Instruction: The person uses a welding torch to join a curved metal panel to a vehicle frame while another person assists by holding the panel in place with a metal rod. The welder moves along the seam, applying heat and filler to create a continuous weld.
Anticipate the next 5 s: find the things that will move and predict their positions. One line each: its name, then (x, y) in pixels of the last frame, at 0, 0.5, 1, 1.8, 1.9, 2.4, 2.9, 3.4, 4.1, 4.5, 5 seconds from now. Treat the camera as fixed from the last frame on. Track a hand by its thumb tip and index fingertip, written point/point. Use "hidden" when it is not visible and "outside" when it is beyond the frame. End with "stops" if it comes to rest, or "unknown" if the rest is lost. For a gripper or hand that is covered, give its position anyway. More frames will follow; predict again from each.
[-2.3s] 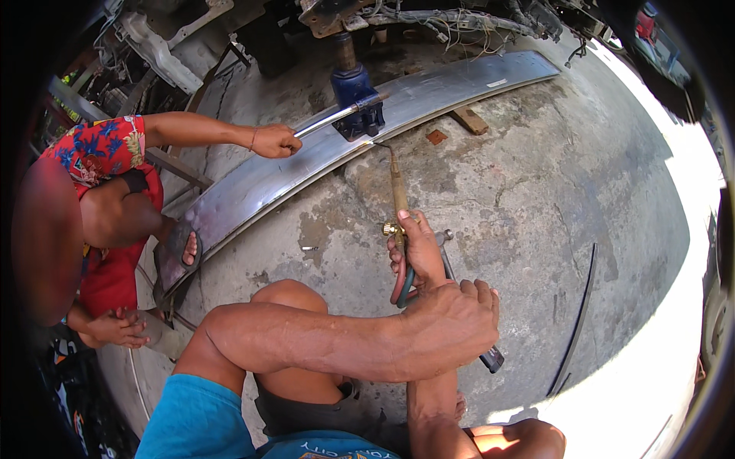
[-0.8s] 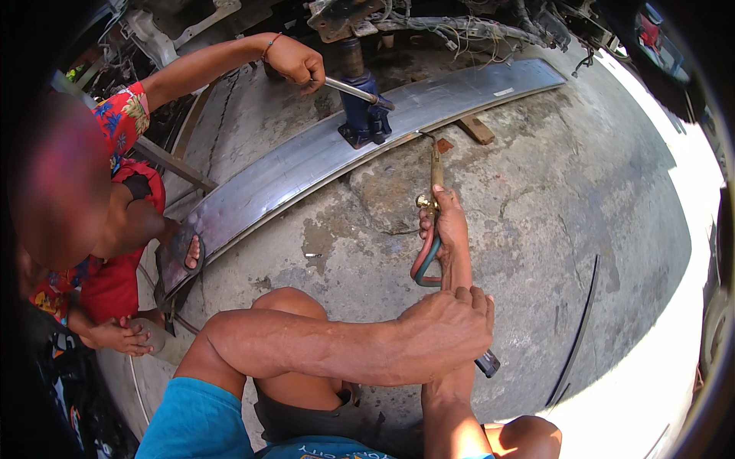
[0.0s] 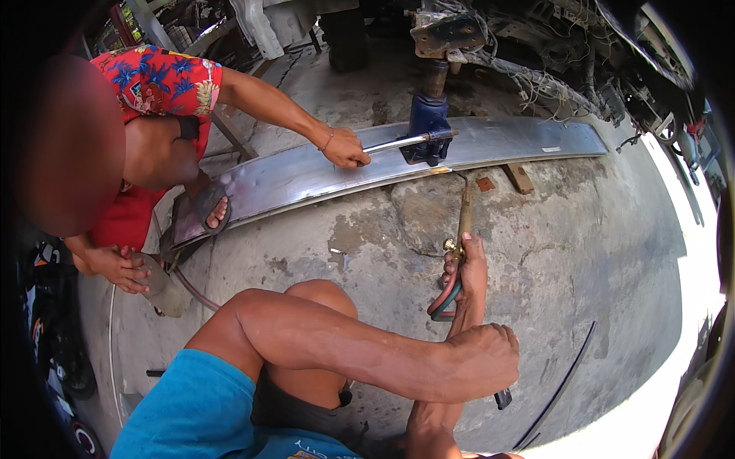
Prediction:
brass welding torch with hoses: (465, 224) (447, 228) (464, 223) (470, 218) (472, 217) (491, 237) (523, 255) (564, 213) (566, 210) (568, 236) (533, 231)
small black lighter: (502, 397) (503, 399) (500, 397) outside outside (590, 378) (509, 209) (521, 211) (471, 209) (491, 248) (458, 242)
left hand: (475, 362)/(496, 339) (482, 363)/(483, 353) (480, 362)/(493, 344) (482, 453)/(497, 419) (490, 448)/(498, 422) (567, 355)/(578, 343) (489, 227)/(489, 230) (511, 234)/(512, 240) (458, 228)/(459, 236) (468, 260)/(462, 264) (430, 248)/(426, 247)
right hand: (465, 233)/(463, 239) (448, 240)/(446, 247) (460, 233)/(458, 241) (450, 224)/(455, 230) (450, 228)/(458, 229) (471, 259)/(488, 251) (526, 282)/(520, 280) (572, 254)/(571, 241) (559, 252)/(572, 234) (553, 280)/(560, 274) (530, 274)/(541, 253)

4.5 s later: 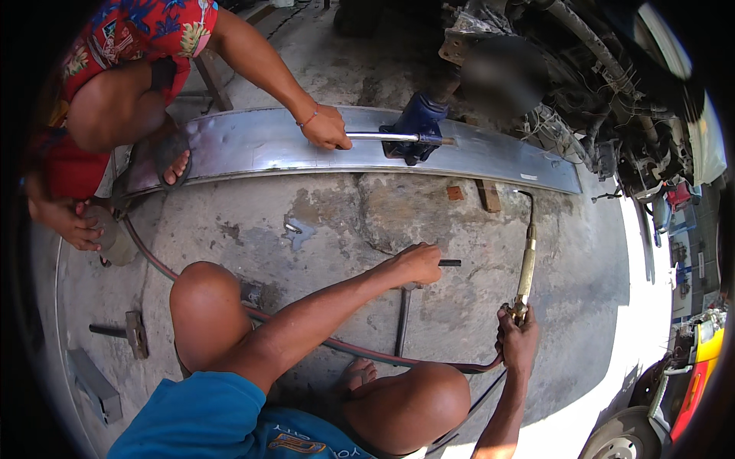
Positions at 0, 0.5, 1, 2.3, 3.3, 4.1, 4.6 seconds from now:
brass welding torch with hoses: (526, 275) (494, 260) (528, 259) (501, 251) (433, 184) (393, 112) (398, 118)
small black lighter: (449, 263) (419, 252) (413, 274) (324, 59) (403, 306) (362, 264) hidden
left hand: (424, 269)/(417, 271) (391, 252)/(387, 249) (381, 271)/(377, 267) (317, 53)/(350, 2) (374, 289)/(371, 285) (365, 301)/(367, 284) (341, 296)/(346, 280)
right hand: (501, 311)/(509, 307) (480, 299)/(495, 281) (511, 317)/(535, 289) (503, 317)/(518, 272) (460, 255)/(457, 201) (377, 135)/(397, 129) (371, 127)/(393, 132)

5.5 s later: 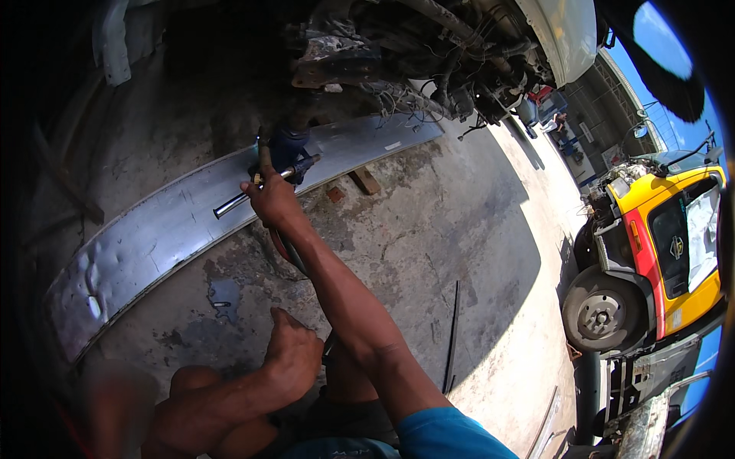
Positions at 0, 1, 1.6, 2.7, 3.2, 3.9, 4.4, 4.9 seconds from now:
brass welding torch with hoses: (265, 163) (281, 171) (274, 171) (280, 169) (289, 165) stops
small black lighter: hidden hidden hidden hidden hidden (333, 271) (298, 382) (283, 287)
left hand: (308, 356)/(300, 344) (324, 355)/(318, 343) (328, 344)/(323, 332) (314, 360)/(318, 334) (292, 324)/(286, 310) (315, 287)/(311, 288) (307, 393)/(300, 401) (281, 298)/(270, 299)
right hand: (252, 188)/(274, 159) (265, 189)/(277, 188) (266, 188)/(276, 187) (281, 184)/(292, 184) (286, 183)/(295, 175) (281, 193)/(289, 176) (281, 196)/(290, 175) (281, 189)/(289, 175)

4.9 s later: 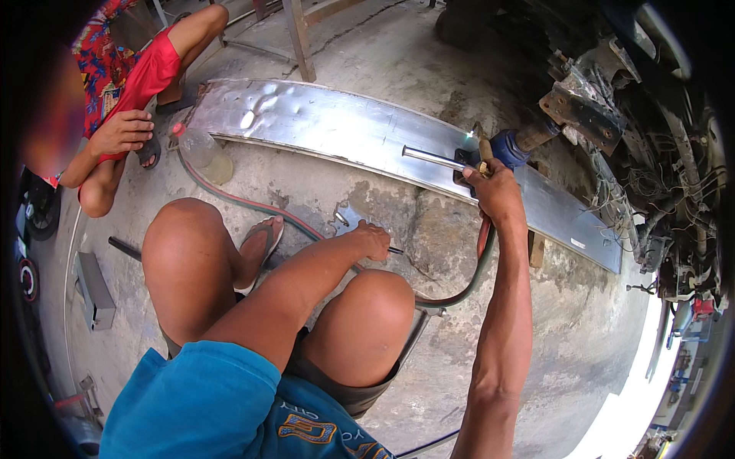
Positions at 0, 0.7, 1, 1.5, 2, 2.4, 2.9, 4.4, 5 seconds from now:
brass welding torch with hoses: (486, 153) (478, 144) (474, 141) (481, 142) (478, 138) (480, 145) (472, 136) (474, 140) (480, 142)
small black lighter: (395, 250) (458, 239) (466, 229) (475, 227) (475, 212) hidden hidden (468, 227) (471, 246)
left hand: (385, 255)/(377, 248) (471, 232)/(462, 261) (479, 224)/(481, 249) (493, 227)/(502, 240) (487, 219)/(476, 233) (493, 233)/(477, 255) (487, 205)/(491, 242) (482, 210)/(479, 219) (483, 234)/(484, 241)

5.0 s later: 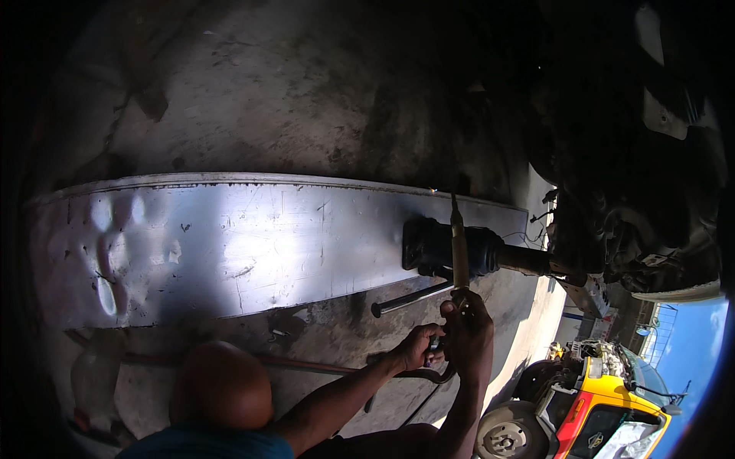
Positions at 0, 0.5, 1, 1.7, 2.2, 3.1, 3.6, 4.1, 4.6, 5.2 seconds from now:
left hand: (443, 328)/(446, 337) (447, 330)/(451, 339) (448, 326)/(451, 339) (451, 320)/(456, 328) (446, 316)/(453, 327) (445, 315)/(456, 322) (444, 321)/(456, 324) (451, 323)/(457, 330) (445, 307)/(452, 317) (444, 308)/(450, 320)
right hand: (449, 304)/(456, 296) (448, 314)/(454, 302) (448, 315)/(455, 301) (452, 313)/(459, 302) (445, 300)/(455, 292) (437, 288)/(450, 283) (437, 287)/(449, 281) (441, 299)/(451, 294) (433, 295)/(447, 283) (434, 304)/(450, 289)

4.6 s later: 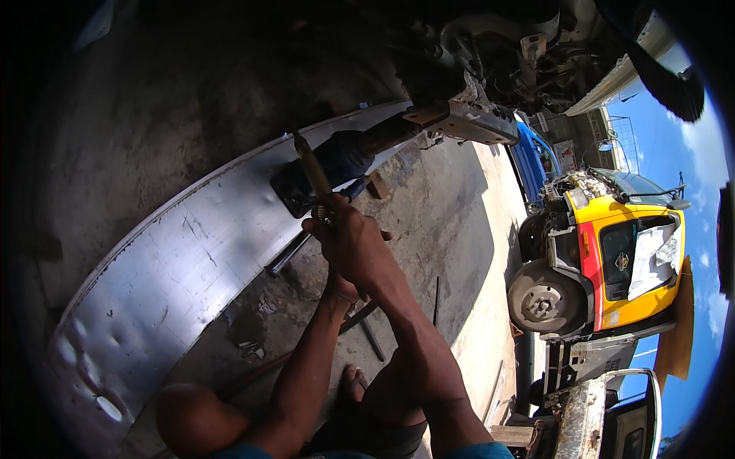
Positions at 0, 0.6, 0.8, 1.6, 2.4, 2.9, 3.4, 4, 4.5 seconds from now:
brass welding torch with hoses: (317, 178) (313, 185) (314, 180) (310, 175) (324, 181) (315, 175) (328, 153) (321, 127) (308, 117)
left hand: (359, 227)/(373, 231) (360, 228)/(373, 235) (363, 227)/(377, 234) (354, 223)/(370, 232) (368, 230)/(386, 242) (358, 225)/(377, 237) (364, 226)/(386, 241) (396, 208)/(397, 171) (402, 197)/(399, 152)
right hand: (309, 226)/(324, 206) (312, 234)/(327, 210) (314, 230)/(329, 208) (307, 221)/(322, 202) (324, 228)/(340, 208) (311, 216)/(325, 198) (334, 188)/(343, 176) (327, 144)/(340, 139) (320, 126)/(334, 121)

